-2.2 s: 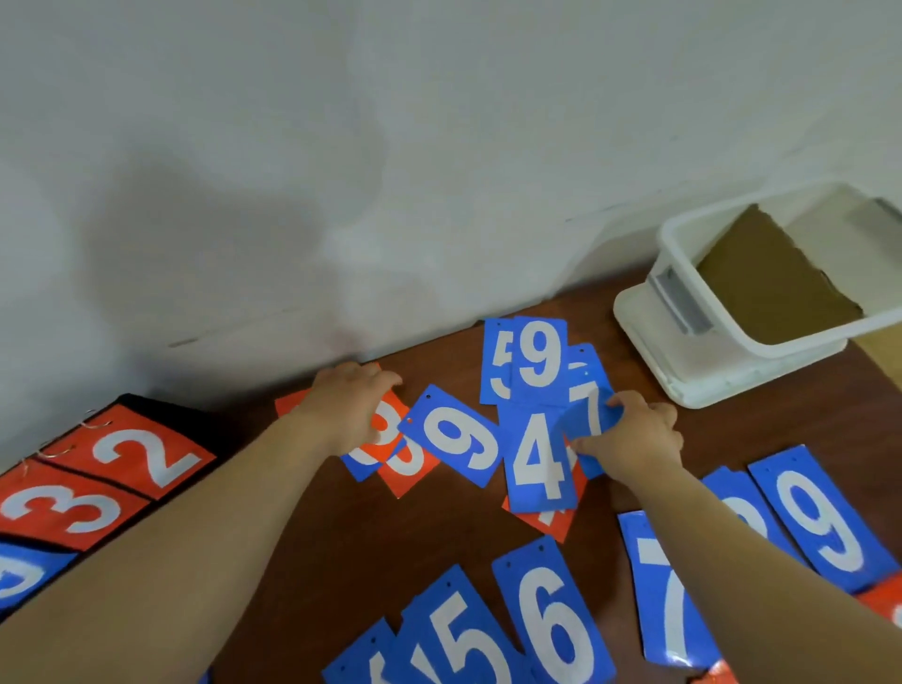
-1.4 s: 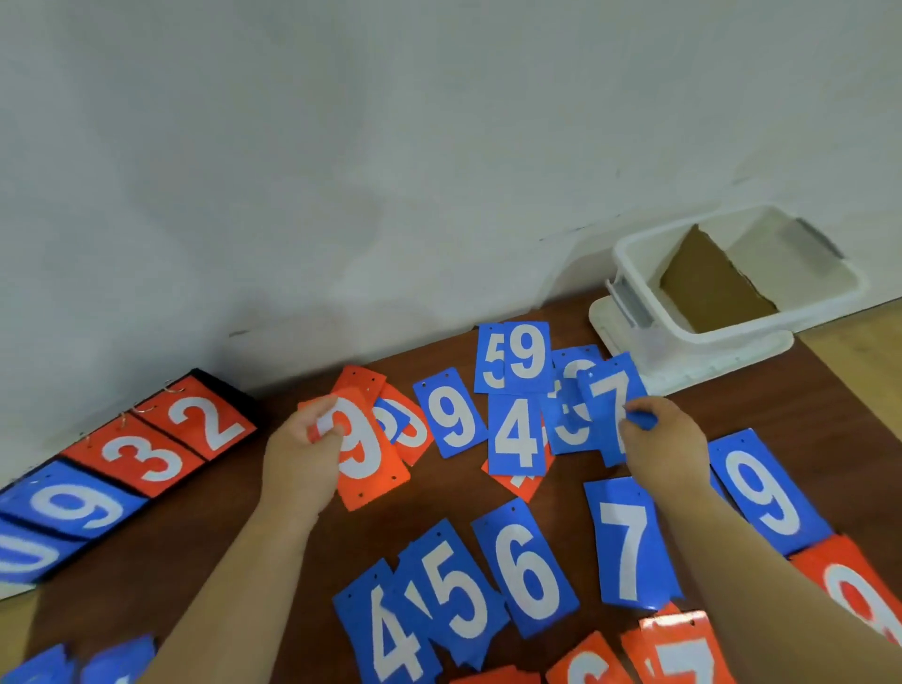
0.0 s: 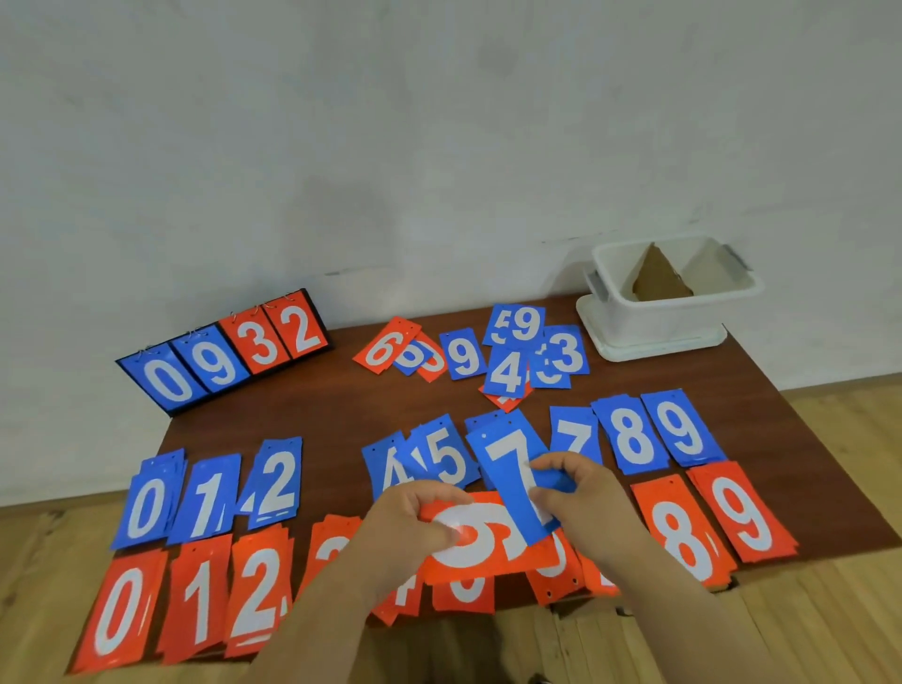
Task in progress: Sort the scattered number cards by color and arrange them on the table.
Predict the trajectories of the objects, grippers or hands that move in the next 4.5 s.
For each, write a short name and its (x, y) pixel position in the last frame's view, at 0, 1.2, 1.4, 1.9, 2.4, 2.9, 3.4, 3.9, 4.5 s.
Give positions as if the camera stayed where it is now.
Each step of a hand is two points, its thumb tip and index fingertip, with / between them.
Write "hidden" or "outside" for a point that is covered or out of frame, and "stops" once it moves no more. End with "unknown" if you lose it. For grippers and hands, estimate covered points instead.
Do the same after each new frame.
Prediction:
red 6 card: (479, 536) (535, 532) (534, 537) (492, 527) (444, 536) (413, 545) (501, 549) (517, 555) (514, 539)
blue 7 card: (516, 477) (577, 436) (574, 435) (577, 442) stops
red 9 card: (539, 557) (539, 557) (539, 557) (539, 557) (534, 556) (541, 538) (605, 507) (628, 509) (727, 505)
left hand: (469, 531)/(478, 499) (533, 550)/(528, 515) (533, 557)/(527, 521) (498, 544)/(483, 516) (445, 555)/(433, 526) (409, 565)/(397, 531) (493, 568)/(492, 535) (542, 576)/(523, 549) (597, 554)/(566, 525)
right hand: (531, 487)/(529, 467) (595, 448)/(584, 419) (592, 443)/(583, 414) (583, 449)/(587, 420) (527, 517)/(533, 490) (539, 503)/(535, 469) (641, 517)/(632, 509) (673, 522)/(671, 505) (760, 531)/(774, 509)

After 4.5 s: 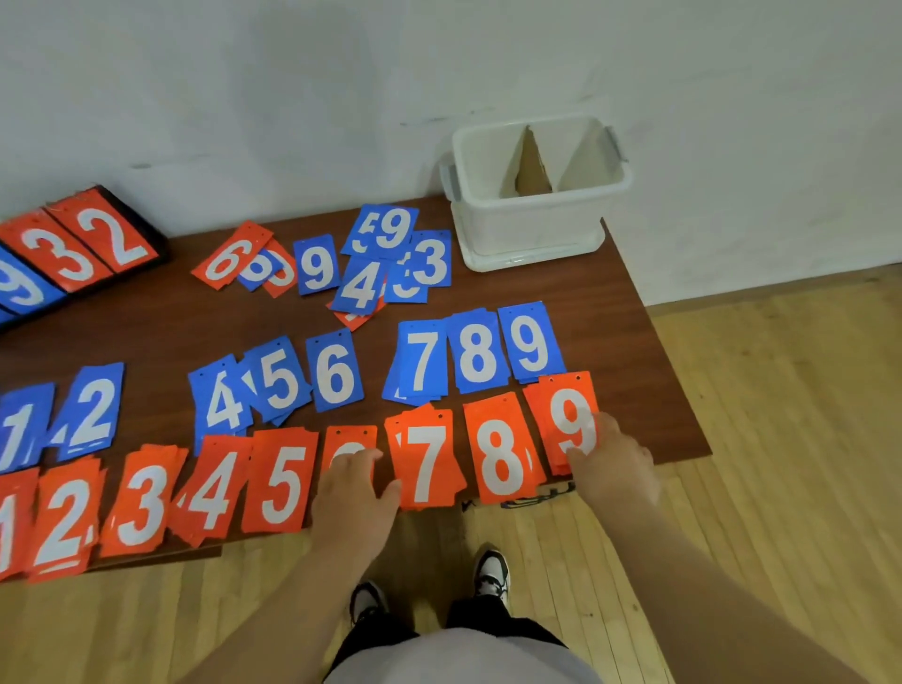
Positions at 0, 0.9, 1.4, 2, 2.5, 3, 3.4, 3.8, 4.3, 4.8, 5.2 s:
red 6 card: (348, 458) (366, 469) (366, 469) (366, 469) (366, 469) (366, 469) (366, 469) (366, 469) hidden hidden hidden
red 6 card: (231, 255) (231, 255) (238, 251) (237, 268) (198, 277) (263, 345) (250, 389) (259, 446) (357, 475) (361, 469) (370, 481)
blue 4 card: (359, 285) (359, 285) (356, 279) (340, 300) (362, 276) (395, 287) (407, 360) (395, 385) (416, 450) (397, 444) (260, 429)
left hand: (400, 476)/(378, 448) (270, 358)/(244, 337) (237, 268)/(212, 252) (234, 283)/(215, 265) (176, 278)/(184, 263) (240, 364)/(230, 334) (225, 423)/(211, 395) (228, 468)/(219, 445) (326, 494)/(329, 470) (341, 467)/(332, 446) (233, 444)/(225, 428)
right hand: (571, 447)/(594, 425) (403, 338)/(419, 316) (332, 294)/(359, 268) (336, 310)/(348, 283) (376, 276)/(374, 263) (410, 298)/(414, 281) (429, 368)/(428, 348) (414, 394)/(415, 377) (436, 455)/(435, 441) (412, 439)/(419, 428) (281, 424)/(274, 411)

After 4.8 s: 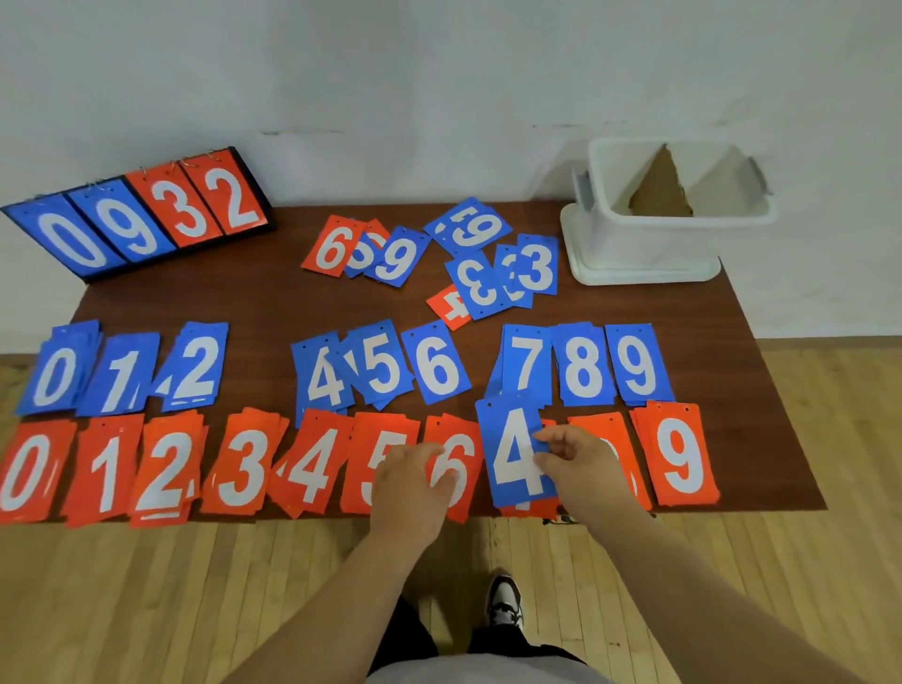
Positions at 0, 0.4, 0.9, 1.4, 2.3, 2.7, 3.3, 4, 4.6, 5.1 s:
blue 4 card: (514, 448) (381, 413) (296, 370) stops
red 6 card: (334, 245) (334, 245) (334, 245) (334, 245) (282, 248) (282, 283) (435, 430) (452, 469) stops
blue 9 card: (397, 257) (397, 257) (397, 257) (397, 257) (402, 263) (427, 275) (562, 412) (577, 474) (634, 358) (636, 364)
left hand: (456, 463)/(442, 440) (359, 424)/(353, 408) (276, 382)/(274, 353) (307, 286)/(285, 262) (278, 249)/(281, 241) (271, 282)/(282, 271) (425, 425)/(439, 412) (452, 472)/(449, 442) (453, 464)/(453, 429) (459, 436)/(444, 410)
right hand: (535, 446)/(542, 437) (404, 411)/(400, 398) (318, 365)/(320, 357) (363, 275)/(392, 269) (392, 276)/(404, 257) (420, 285)/(420, 267) (569, 428)/(568, 408) (586, 490)/(591, 461) (655, 371)/(648, 343) (586, 373)/(598, 355)

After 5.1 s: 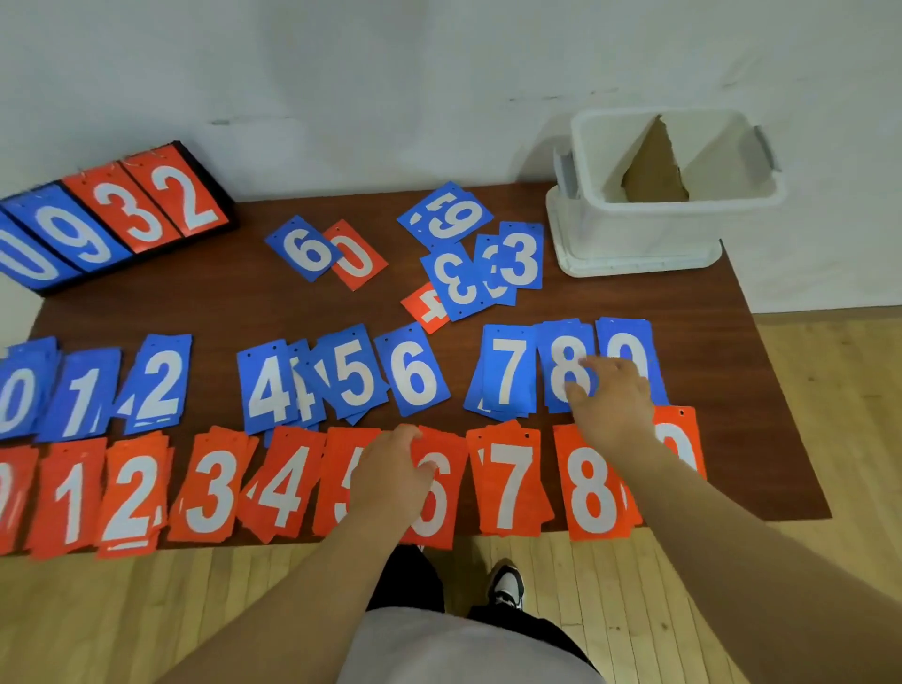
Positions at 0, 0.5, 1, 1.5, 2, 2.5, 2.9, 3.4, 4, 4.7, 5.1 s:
blue 6 card: (303, 247) (303, 247) (298, 234) (277, 258) (262, 256) (258, 349) (381, 437) (372, 412) (448, 374) stops
red 0 card: (351, 254) (351, 254) (356, 258) (365, 275) (372, 277) (453, 359) (531, 463) (499, 468) (461, 423) (152, 527) outside
left hand: (435, 453)/(419, 425) (333, 301)/(309, 272) (330, 242)/(315, 216) (299, 269)/(263, 242) (270, 260)/(267, 249) (246, 352)/(253, 331) (365, 455)/(373, 426) (354, 439)/(366, 398) (419, 408)/(421, 367) (77, 553)/(65, 533) outside
right hand: (570, 381)/(584, 359) (431, 314)/(448, 299) (342, 266)/(351, 244) (354, 279)/(379, 260) (368, 267)/(365, 262) (445, 369)/(445, 347) (540, 487)/(541, 465) (514, 477)/(512, 456) (476, 431)/(473, 412) (154, 530)/(140, 523) outside

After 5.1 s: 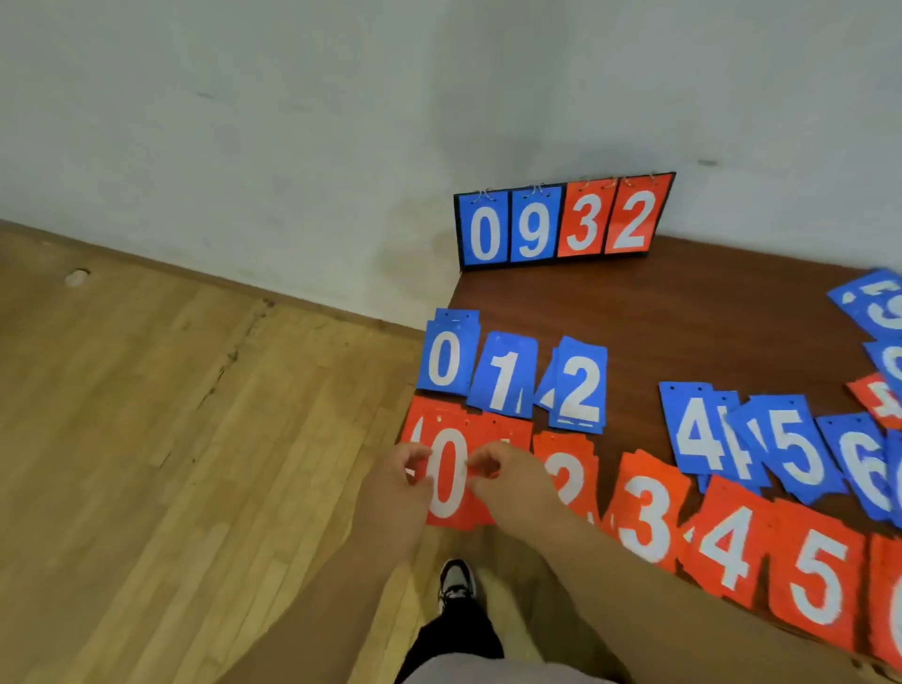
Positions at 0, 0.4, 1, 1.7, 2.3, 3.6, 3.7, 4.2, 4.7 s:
red 0 card: (450, 471) (429, 450) (415, 442) stops
blue 3 card: (891, 364) (891, 364) (891, 364) outside (878, 382) (825, 451) (799, 451) (660, 481) (609, 463)
blue 3 card: outside outside outside outside outside outside outside (795, 519) (782, 492)
left hand: (425, 477)/(434, 451) (426, 461)/(417, 432) (644, 425)/(633, 384) outside/(889, 345) outside/(884, 332) (811, 454)/(833, 427) (785, 481)/(804, 447) (646, 463)/(674, 449) (605, 437)/(613, 422)
right hand: (471, 479)/(467, 468) (489, 457)/(496, 439) (823, 496)/(866, 474) outside outside outside (892, 489)/outside (800, 546)/(806, 532) (796, 500)/(800, 486)

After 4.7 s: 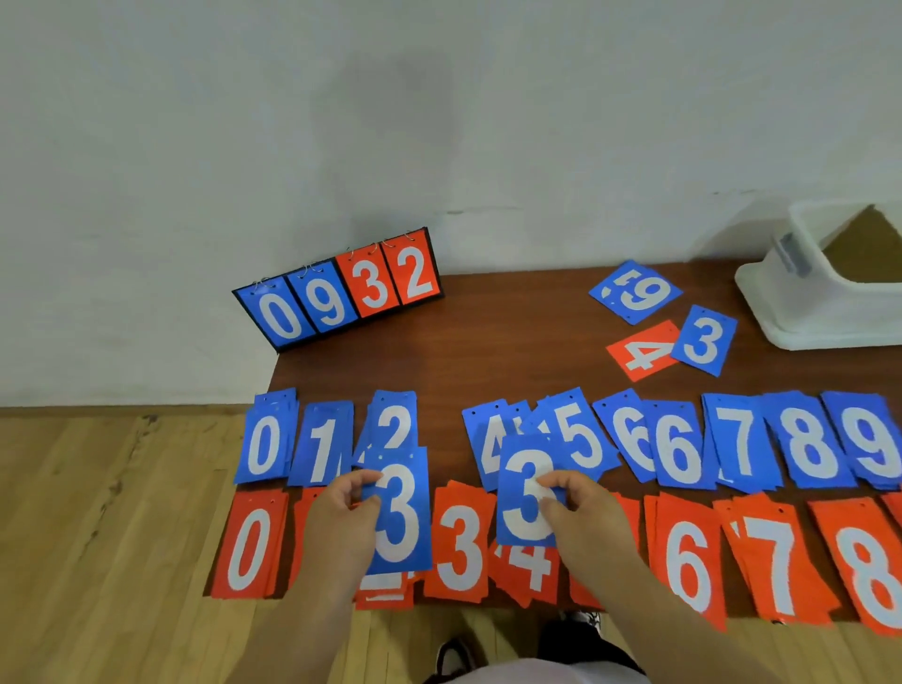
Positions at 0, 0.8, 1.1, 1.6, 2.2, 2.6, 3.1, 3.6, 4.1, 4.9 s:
blue 3 card: (395, 509) (417, 442) (439, 438) (439, 434) (439, 434) (439, 434) (439, 434) (439, 434) (439, 434) hidden
blue 3 card: (530, 489) (444, 436) hidden hidden hidden hidden hidden hidden hidden hidden
blue 3 card: (703, 340) (703, 340) (703, 340) (703, 340) (721, 345) (713, 350) (694, 353) (554, 475) (466, 462) (435, 433)
red 4 card: (647, 350) (647, 350) (647, 350) (647, 350) (657, 344) (659, 341) (577, 327) (406, 491) (322, 529) (513, 540)
left hand: (375, 489)/(377, 472) (404, 434)/(408, 416) (435, 440)/(429, 418) (537, 392)/(523, 364) (649, 374)/(649, 349) (647, 363)/(639, 342) (567, 340)/(570, 318) (400, 499)/(400, 470) (323, 534)/(319, 501) (496, 545)/(508, 511)
right hand: (541, 493)/(541, 480) (486, 468)/(490, 455) (537, 467)/(543, 456) (657, 404)/(665, 394) (707, 358)/(717, 347) (708, 363)/(721, 341) (706, 357)/(705, 341) (563, 476)/(562, 457) (467, 465)/(463, 450) (595, 510)/(596, 496)

